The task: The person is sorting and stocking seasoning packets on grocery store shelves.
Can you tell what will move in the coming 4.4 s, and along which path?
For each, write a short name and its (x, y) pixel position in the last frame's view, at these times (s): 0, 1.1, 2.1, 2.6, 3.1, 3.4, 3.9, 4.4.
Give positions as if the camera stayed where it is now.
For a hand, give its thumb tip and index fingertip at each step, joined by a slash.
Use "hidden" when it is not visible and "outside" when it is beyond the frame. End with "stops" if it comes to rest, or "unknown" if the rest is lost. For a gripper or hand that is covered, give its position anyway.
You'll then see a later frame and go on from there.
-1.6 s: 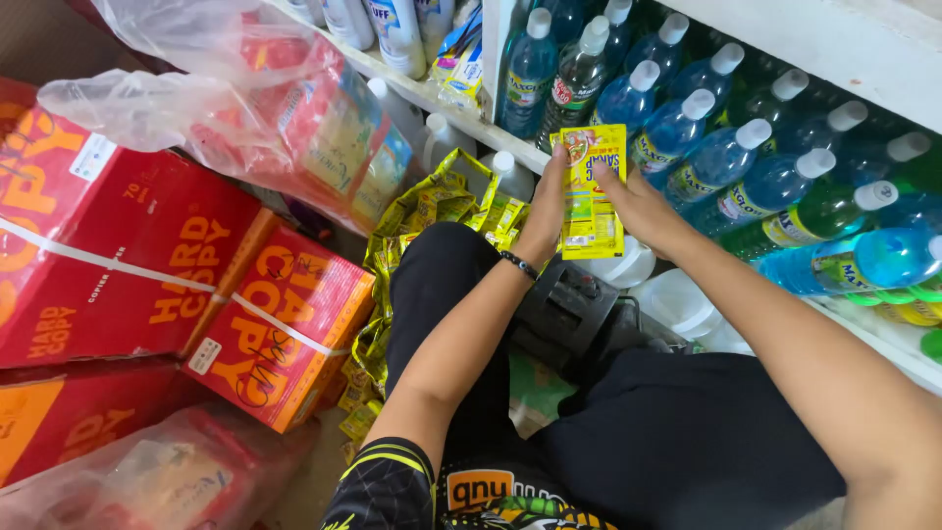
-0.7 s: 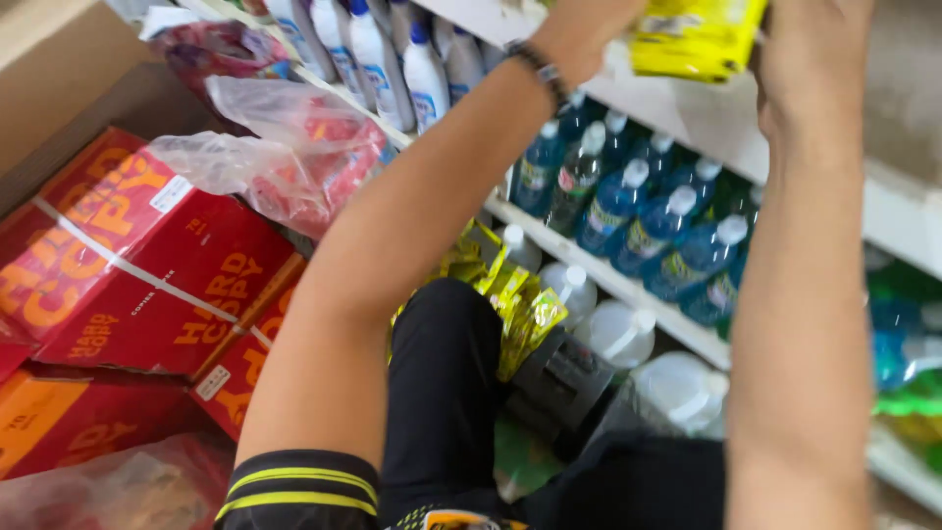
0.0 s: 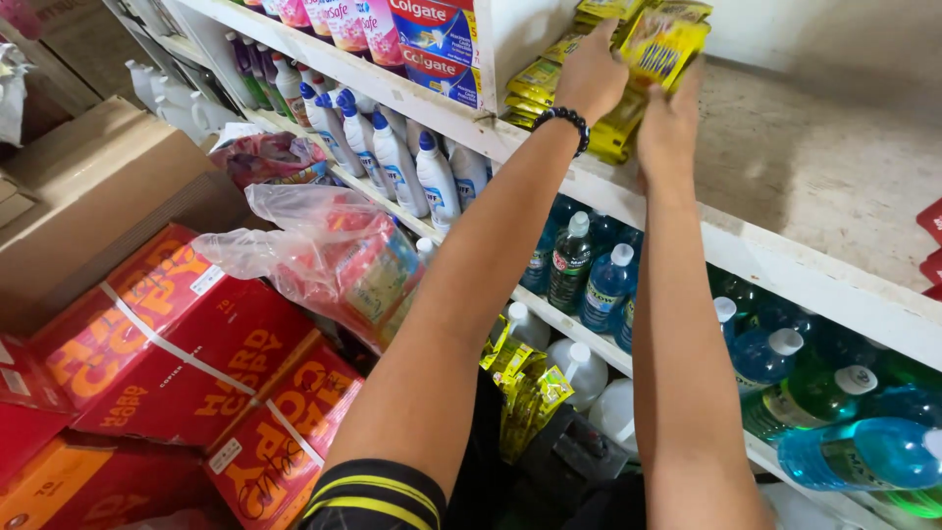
folded stack of yellow seasoning packets: (662, 50) (609, 89) (603, 90) (602, 93) hidden hidden hidden hidden
left hand: (618, 51)/(615, 21) (593, 144)/(595, 108) (590, 147)/(587, 114) (600, 156)/(590, 121) (498, 272)/(496, 257) (521, 339)/(518, 341) (525, 356)/(528, 358) (515, 348)/(518, 338)
right hand: (661, 86)/(694, 40) (627, 107)/(621, 115) (624, 118)/(629, 104) (625, 128)/(629, 88) (555, 231)/(562, 242) (578, 335)/(566, 332) stops

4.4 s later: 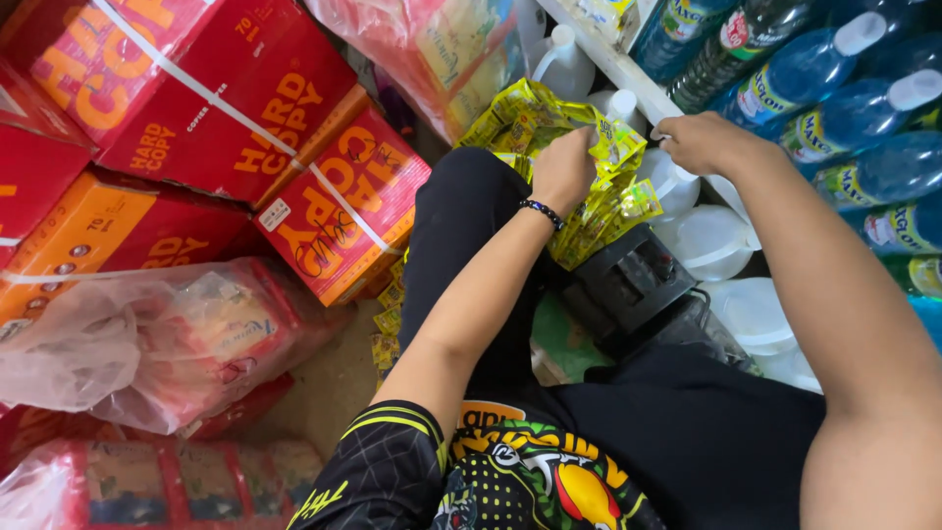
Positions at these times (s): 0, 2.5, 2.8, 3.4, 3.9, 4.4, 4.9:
strip of yellow Magic Sarap packets: (611, 153) hidden hidden (749, 202) (644, 163) (575, 133) (557, 135)

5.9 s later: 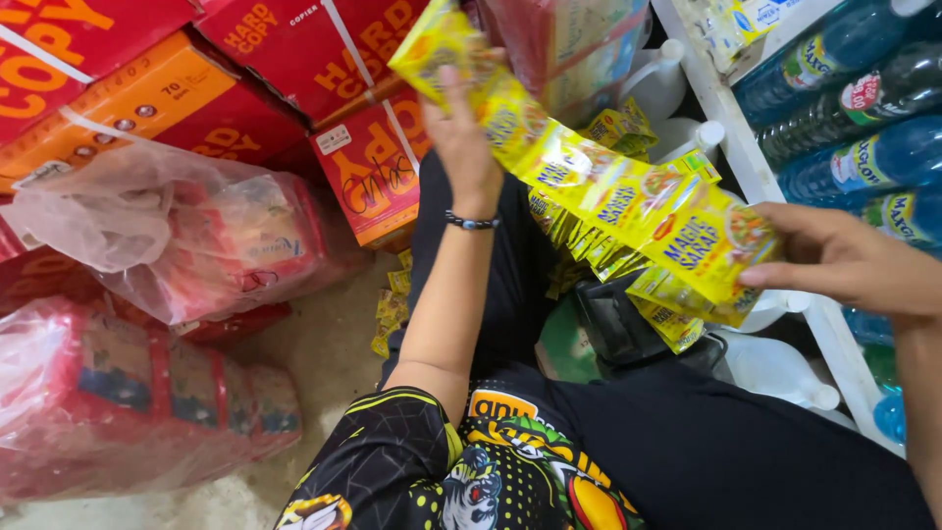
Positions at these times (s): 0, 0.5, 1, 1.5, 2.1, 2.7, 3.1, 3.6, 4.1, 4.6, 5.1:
strip of yellow Magic Sarap packets: (581, 177) (680, 149) (653, 144) (650, 131) (542, 170) (646, 192) (715, 145) (676, 160) (633, 144) (564, 150) (582, 171)
left hand: (440, 73)/(458, 52) (611, 125)/(635, 99) (669, 151)/(648, 101) (659, 152)/(636, 103) (423, 81)/(435, 57) (563, 105)/(553, 68) (652, 154)/(656, 117) (676, 170)/(666, 120) (631, 143)/(620, 110) (492, 93)/(508, 72) (455, 91)/(460, 69)
right hand: (749, 279)/(719, 237) (720, 185)/(715, 124) (676, 166)/(709, 76) (665, 145)/(673, 139) (689, 301)/(667, 279) (800, 272)/(776, 236) (772, 187)/(764, 139) (696, 158)/(735, 144) (654, 136)/(657, 147) (650, 258)/(636, 249) (736, 298)/(715, 245)

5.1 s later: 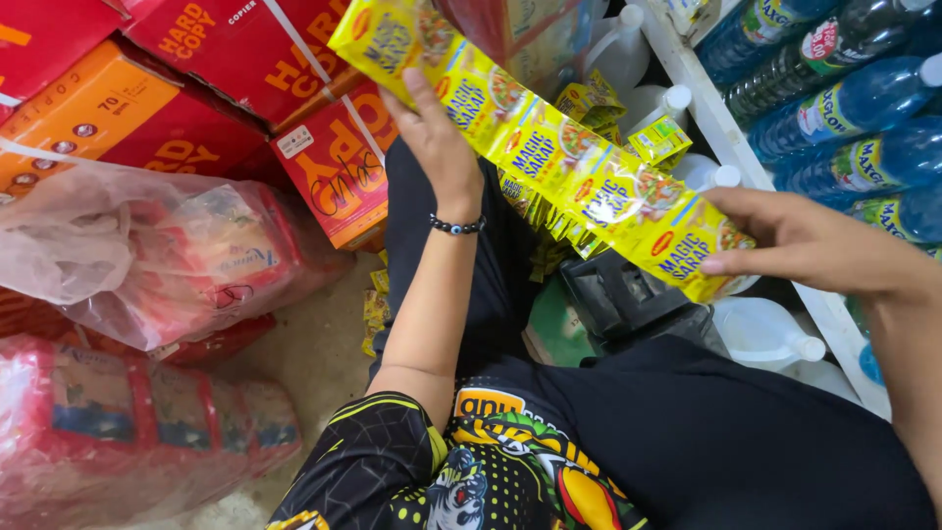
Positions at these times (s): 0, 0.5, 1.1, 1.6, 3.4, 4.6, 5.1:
strip of yellow Magic Sarap packets: (545, 152) (647, 132) (664, 139) (696, 144) outside hidden hidden
left hand: (404, 82)/(409, 58) (582, 109)/(575, 65) (605, 116)/(646, 108) (668, 122)/(696, 118) outside outside (530, 153)/(523, 145)
right hand: (710, 266)/(687, 213) (744, 186)/(741, 114) (686, 112)/(733, 43) (727, 113)/(756, 80) unknown

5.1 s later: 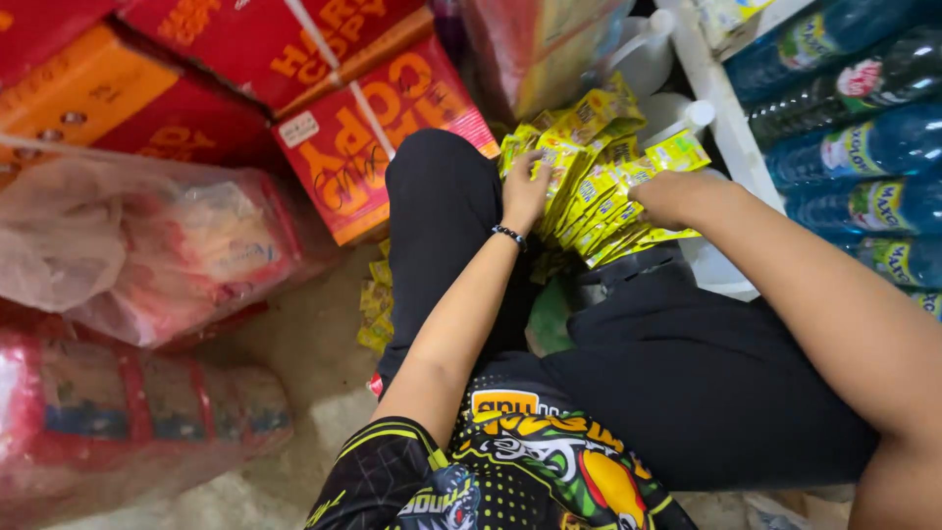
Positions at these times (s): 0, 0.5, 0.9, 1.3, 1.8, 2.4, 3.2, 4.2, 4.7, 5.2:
strip of yellow Magic Sarap packets: (567, 147) (588, 164) (602, 91) (564, 31) (612, 70) (593, 132) (459, 174) (543, 105) (548, 109) (594, 81)
left hand: (549, 163)/(542, 152) (595, 206)/(558, 158) (571, 107)/(556, 59) outside (531, 113)/(557, 72) (477, 112)/(544, 58) (305, 128)/(308, 91) (428, 130)/(425, 85) (484, 157)/(474, 94) (562, 123)/(491, 59)
right hand: (649, 217)/(642, 208) (628, 157)/(625, 136) (648, 58)/(637, 38) (586, 191)/(552, 105) (709, 135)/outside (652, 164)/(651, 122) (621, 298)/(586, 267) (642, 190)/(617, 139) (570, 152)/(586, 97) (582, 91)/(605, 21)

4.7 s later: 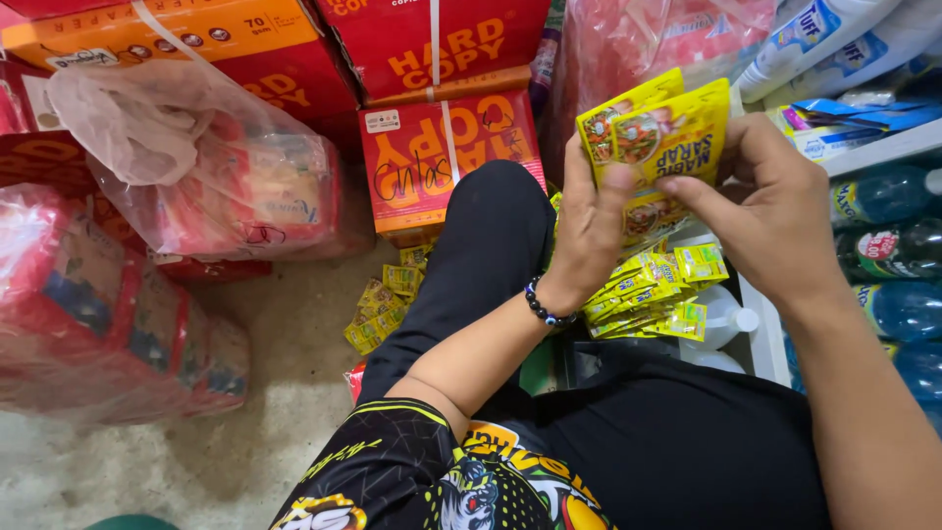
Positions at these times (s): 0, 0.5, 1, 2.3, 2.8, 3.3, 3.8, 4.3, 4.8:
strip of yellow Magic Sarap packets: (655, 155) (697, 145) (602, 180) (657, 222) (711, 195) (705, 169) (694, 170) (691, 167) (680, 188)
left hand: (615, 161)/(618, 119) (683, 156)/(641, 100) (559, 115)/(572, 118) (526, 110)/(528, 109) (662, 165)/(640, 123) (663, 162)/(656, 132) (640, 153)/(663, 152) (683, 177)/(668, 154) (680, 182)/(676, 173)
right hand: (671, 184)/(698, 148) (699, 142)/(727, 104) (630, 230)/(623, 184) (776, 328)/(769, 262) unknown

